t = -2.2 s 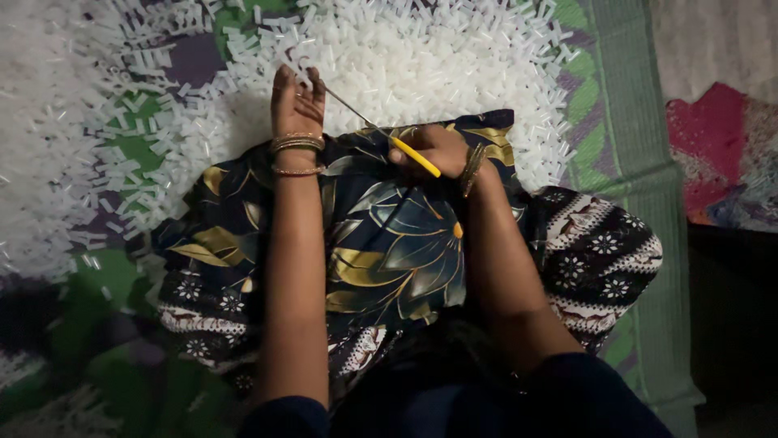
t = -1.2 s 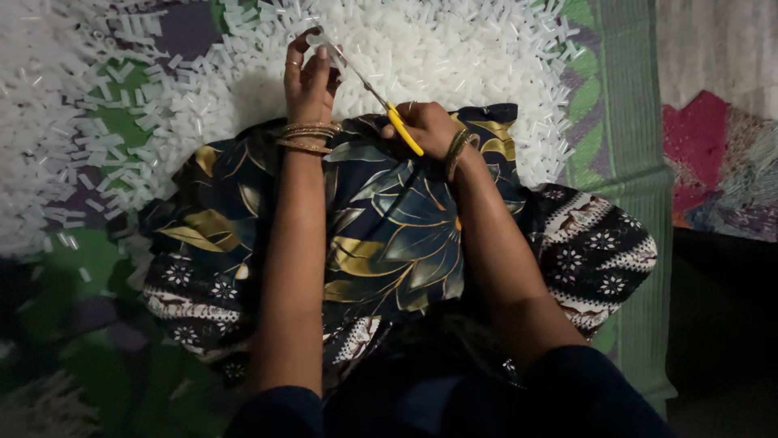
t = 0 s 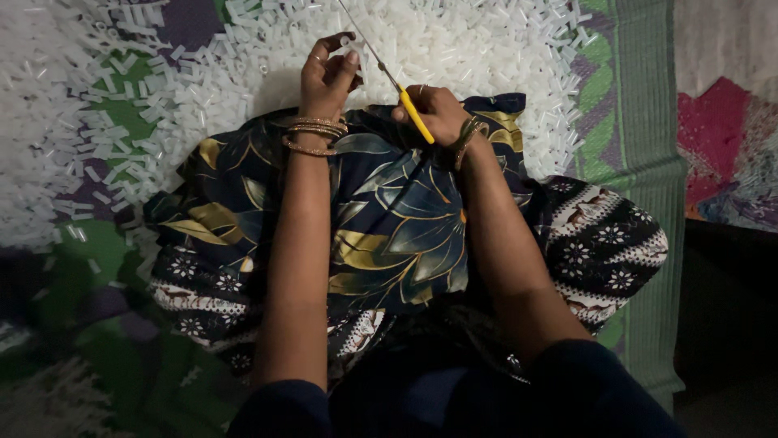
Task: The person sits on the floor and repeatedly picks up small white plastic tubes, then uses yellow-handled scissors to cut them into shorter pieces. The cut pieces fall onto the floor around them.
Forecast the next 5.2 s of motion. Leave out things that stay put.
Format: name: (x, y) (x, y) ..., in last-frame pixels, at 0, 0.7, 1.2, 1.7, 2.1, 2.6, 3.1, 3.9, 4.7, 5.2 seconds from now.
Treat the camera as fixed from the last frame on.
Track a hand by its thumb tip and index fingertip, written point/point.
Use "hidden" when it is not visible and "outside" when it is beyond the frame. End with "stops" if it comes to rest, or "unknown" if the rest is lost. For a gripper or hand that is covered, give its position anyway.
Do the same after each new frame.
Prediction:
yellow-handled scissors: (394, 82) (408, 63) (429, 49) (383, 80) (389, 97) (386, 84) (386, 76) (386, 71) (383, 80) (386, 89)
bunch of small white plastic tubes: (351, 50) (365, 55) (392, 72) (322, 44) (317, 47) (347, 49) (342, 39) (345, 46) (350, 59) (347, 54)
left hand: (355, 55)/(349, 39) (375, 65)/(358, 45) (395, 82)/(390, 70) (325, 44)/(319, 35) (316, 39)/(307, 39) (350, 53)/(343, 49) (342, 54)/(338, 45) (343, 58)/(336, 50) (348, 54)/(343, 56) (346, 53)/(341, 55)
right hand: (395, 115)/(405, 110) (400, 103)/(405, 94) (402, 87)/(409, 82) (391, 119)/(407, 99) (398, 134)/(413, 125) (389, 123)/(409, 113) (398, 109)/(410, 91) (400, 114)/(413, 85) (386, 109)/(404, 93) (383, 121)/(398, 117)

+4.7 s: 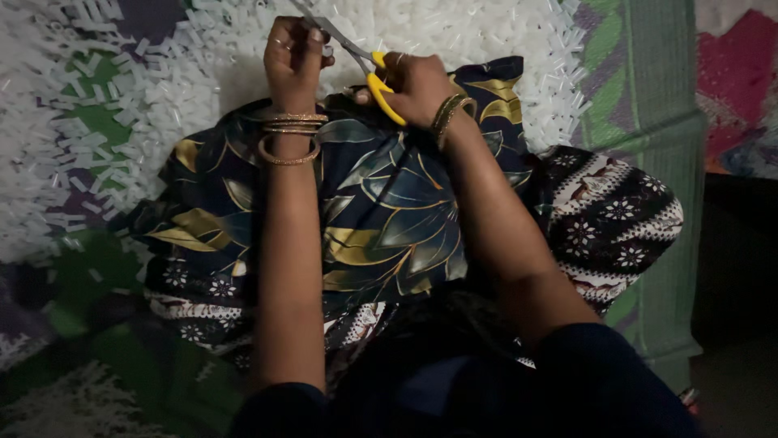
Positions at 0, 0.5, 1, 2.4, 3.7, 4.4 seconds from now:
yellow-handled scissors: (359, 56) (363, 66) (368, 57) (377, 39) outside (341, 67)
bunch of small white plastic tubes: hidden hidden hidden hidden (343, 42) (252, 23)
left hand: (316, 30)/(311, 33) (314, 29)/(310, 32) (331, 41)/(324, 28) (149, 31)/outside (356, 56)/(330, 20) (253, 20)/(245, 21)
right hand: (364, 90)/(383, 68) (363, 102)/(380, 95) (369, 94)/(384, 80) (372, 71)/(381, 84) (366, 52)/(373, 51) (357, 96)/(375, 84)

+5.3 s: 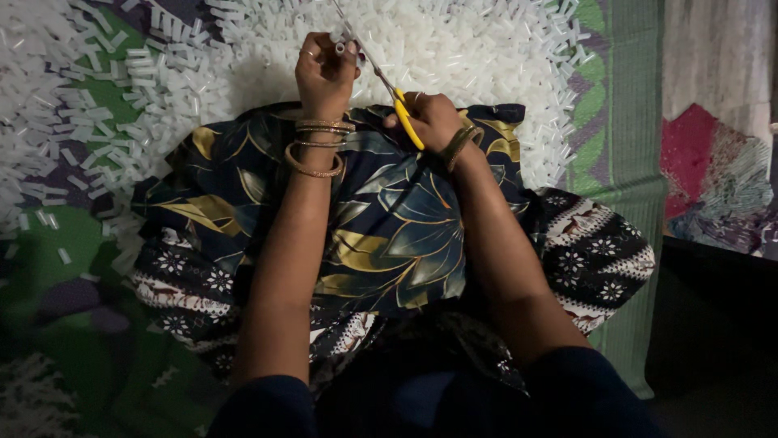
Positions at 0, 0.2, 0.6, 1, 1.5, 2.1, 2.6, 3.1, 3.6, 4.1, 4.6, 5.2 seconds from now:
yellow-handled scissors: (387, 84) (389, 81) (390, 80) (394, 75) (402, 74) (439, 57) (382, 100) (380, 98) (384, 90) (387, 86) (389, 86) (396, 83)
bunch of small white plastic tubes: (348, 49) (348, 47) (355, 56) (362, 60) (372, 61) (398, 89) (303, 38) (326, 46) (343, 49) (350, 54) (353, 57) (365, 67)
left hand: (353, 45)/(341, 45) (355, 48)/(345, 43) (362, 53)/(351, 48) (370, 61)/(360, 49) (380, 70)/(370, 56) (392, 91)/(386, 82) (298, 38)/(289, 24) (327, 39)/(317, 32) (343, 42)/(334, 38) (351, 50)/(342, 41) (353, 48)/(344, 30) (366, 59)/(362, 40)
right hand: (392, 118)/(400, 113) (390, 121)/(403, 114) (395, 111)/(404, 106) (391, 113)/(405, 106) (397, 105)/(403, 105) (412, 90)/(415, 80) (391, 127)/(398, 136) (387, 124)/(397, 134) (388, 121)/(394, 126) (388, 118)/(397, 119) (388, 119)/(397, 115) (391, 113)/(402, 110)

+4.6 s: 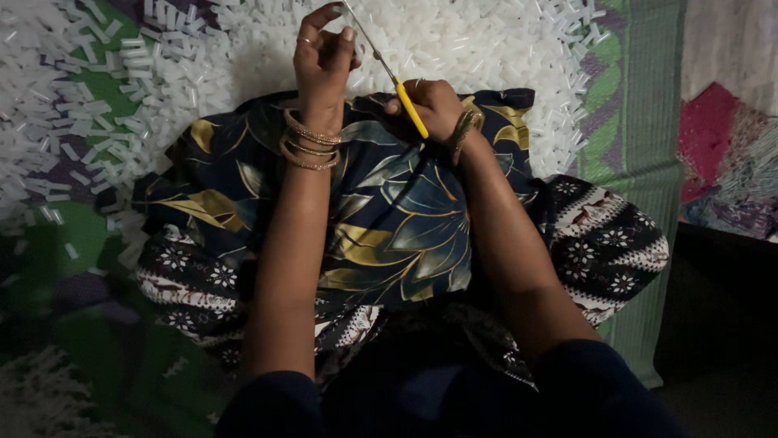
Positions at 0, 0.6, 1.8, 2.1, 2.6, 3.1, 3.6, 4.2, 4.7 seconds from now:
yellow-handled scissors: (389, 72) (396, 68) (409, 51) (406, 52) (437, 32) (397, 55) (392, 90) (385, 83) (386, 81)
bunch of small white plastic tubes: (351, 41) (364, 52) hidden hidden hidden hidden hidden hidden hidden
bunch of small white plastic tubes: hidden hidden hidden (189, 16) (380, 78) (334, 29) (297, 10) (329, 20) (331, 18)
left hand: (351, 32)/(341, 12) (365, 43)/(361, 22) (167, 62)/(137, 42) (212, 15)/(188, 0) (359, 55)/(371, 64) (339, 31)/outside (289, 10)/outside (332, 25)/(330, 1) (333, 28)/(339, 27)
right hand: (388, 106)/(398, 102) (392, 100)/(403, 97) (407, 81)/(409, 92) (399, 87)/(404, 90) (408, 76)/(408, 68) (399, 84)/(394, 97) (405, 116)/(415, 137) (392, 115)/(402, 117) (394, 113)/(398, 112)

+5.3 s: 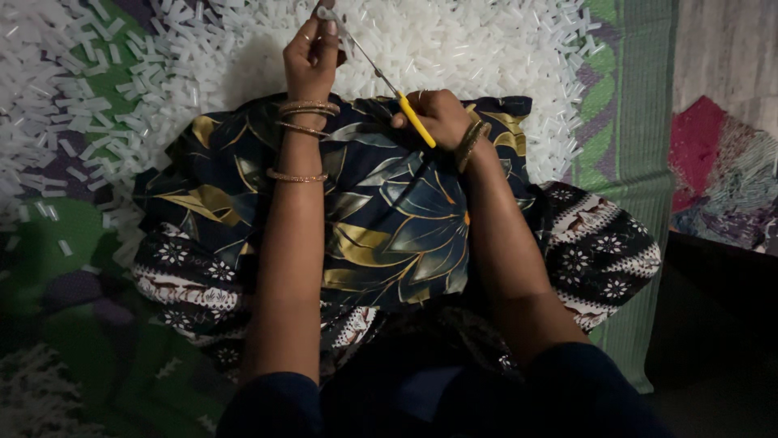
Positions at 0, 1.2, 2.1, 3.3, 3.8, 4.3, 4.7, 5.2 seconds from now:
yellow-handled scissors: (389, 85) (391, 73) (417, 48) (387, 76) (387, 69) stops
bunch of small white plastic tubes: (331, 19) (352, 32) (390, 63) (352, 43) (350, 35) (351, 40) (360, 47) (357, 41)
left hand: (333, 28)/(332, 9) (353, 40)/(353, 19) (402, 79)/(393, 45) (349, 39)/(345, 36) (348, 36)/(344, 29) (352, 40)/(345, 36) (361, 45)/(355, 23) (359, 47)/(361, 44)
right hand: (393, 121)/(405, 116) (392, 111)/(407, 104) (402, 95)/(402, 79) (390, 117)/(407, 100) (393, 107)/(396, 99) (390, 109)/(403, 102) (389, 108)/(405, 92) (391, 110)/(405, 91)

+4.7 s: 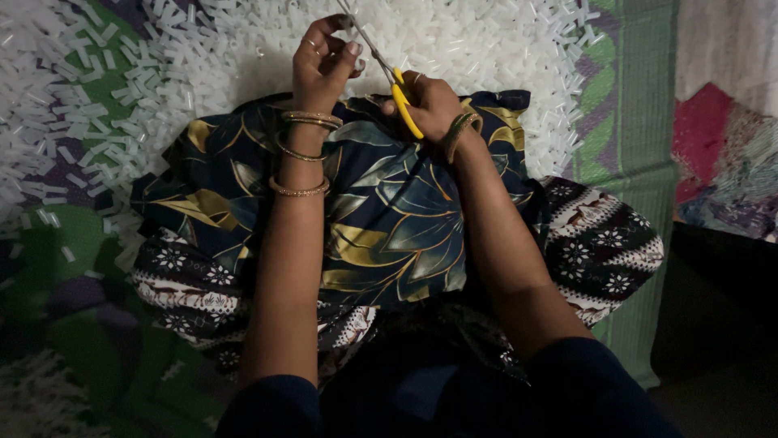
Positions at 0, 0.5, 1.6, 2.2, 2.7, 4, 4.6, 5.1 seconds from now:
yellow-handled scissors: (384, 66) (383, 69) (422, 41) (417, 40) (402, 50) (421, 35) (374, 78) (380, 67)
bunch of small white plastic tubes: hidden hidden hidden outside (228, 3) (367, 51) (295, 19) (332, 24)
left hand: (355, 45)/(348, 24) (353, 47)/(355, 45) (59, 208)/(51, 162) (182, 28)/outside (253, 24)/outside (370, 57)/(361, 37) (297, 20)/(291, 16) (339, 27)/(330, 21)
right hand: (385, 108)/(401, 91) (386, 110)/(401, 90) (410, 74)/(413, 73) (407, 76)/(415, 77) (402, 82)/(406, 69) (398, 77)/(399, 65) (382, 115)/(399, 96) (382, 103)/(395, 93)

